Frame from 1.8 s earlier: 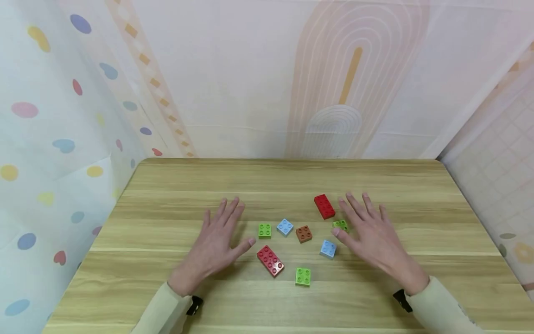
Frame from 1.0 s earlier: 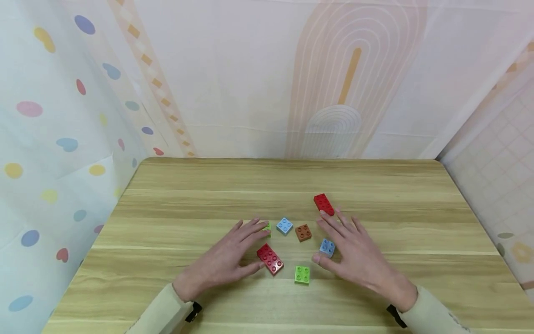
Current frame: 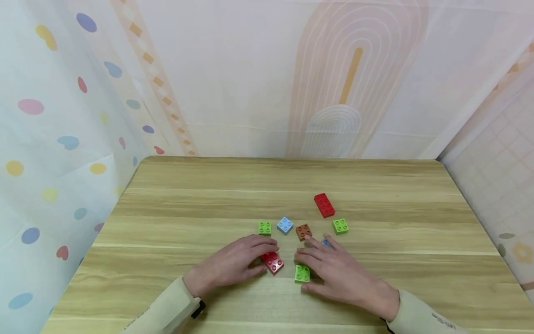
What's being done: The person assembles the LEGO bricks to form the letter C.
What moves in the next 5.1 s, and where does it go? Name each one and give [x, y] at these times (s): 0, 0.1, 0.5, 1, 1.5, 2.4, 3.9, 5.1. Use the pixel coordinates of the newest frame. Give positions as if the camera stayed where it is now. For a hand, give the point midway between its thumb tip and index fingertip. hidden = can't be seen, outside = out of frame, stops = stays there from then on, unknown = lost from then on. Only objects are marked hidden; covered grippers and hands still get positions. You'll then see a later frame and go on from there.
red 2x4 LEGO brick: [271, 260] [271, 260] [275, 260] [281, 260] [284, 262] [284, 264] [291, 266] [291, 266]
lime green 2x2 LEGO brick: [302, 274] [302, 274] [305, 270] [310, 260] [306, 259] [299, 261] [306, 264] [306, 264]
left hand: [261, 257] [261, 256] [263, 256] [268, 259] [272, 263] [272, 264] [263, 240] [255, 227]
right hand: [285, 271] [286, 272] [290, 269] [295, 259] [291, 256] [285, 260] [291, 262] [291, 262]

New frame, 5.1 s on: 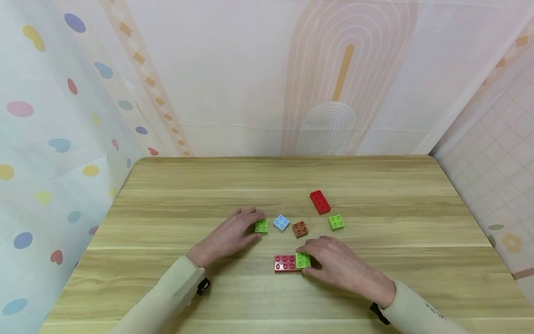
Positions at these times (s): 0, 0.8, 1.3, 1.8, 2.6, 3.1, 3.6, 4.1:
lime green 2x2 LEGO brick: [261, 226] [262, 232] [266, 239] [269, 245] [274, 258] stops
left hand: [251, 226] [251, 231] [255, 238] [259, 244] [263, 256] [264, 259] stops

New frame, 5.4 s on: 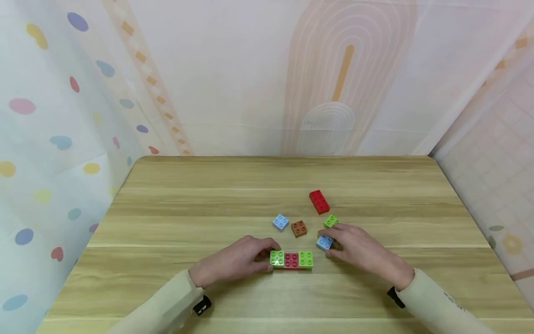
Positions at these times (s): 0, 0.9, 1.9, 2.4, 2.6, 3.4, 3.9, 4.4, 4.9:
light blue 2x2 LEGO brick: [325, 242] [322, 237] [305, 240] [298, 243] [294, 246] [284, 252] [283, 255] stops
right hand: [309, 243] [309, 234] [293, 239] [286, 242] [282, 244] [273, 250] [272, 254] stops

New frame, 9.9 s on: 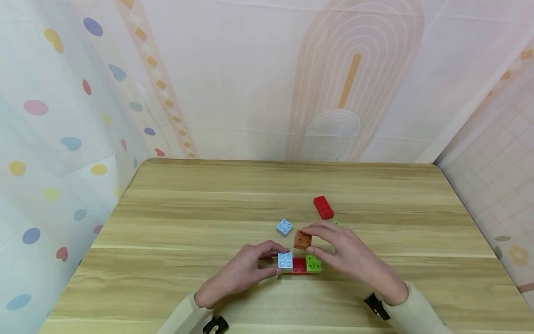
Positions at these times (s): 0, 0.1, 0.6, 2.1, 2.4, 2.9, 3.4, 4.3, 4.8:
brown 2x2 LEGO brick: [303, 240] [301, 241] [295, 245] [287, 257] [286, 258] [285, 258] [286, 259] [286, 258] hidden
right hand: [291, 240] [290, 241] [283, 245] [275, 259] [274, 260] [274, 261] [274, 263] [301, 231] unknown

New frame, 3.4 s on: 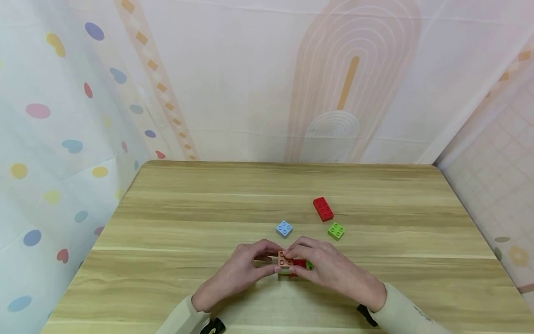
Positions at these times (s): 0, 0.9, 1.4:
right hand: [274, 264] [301, 233] unknown

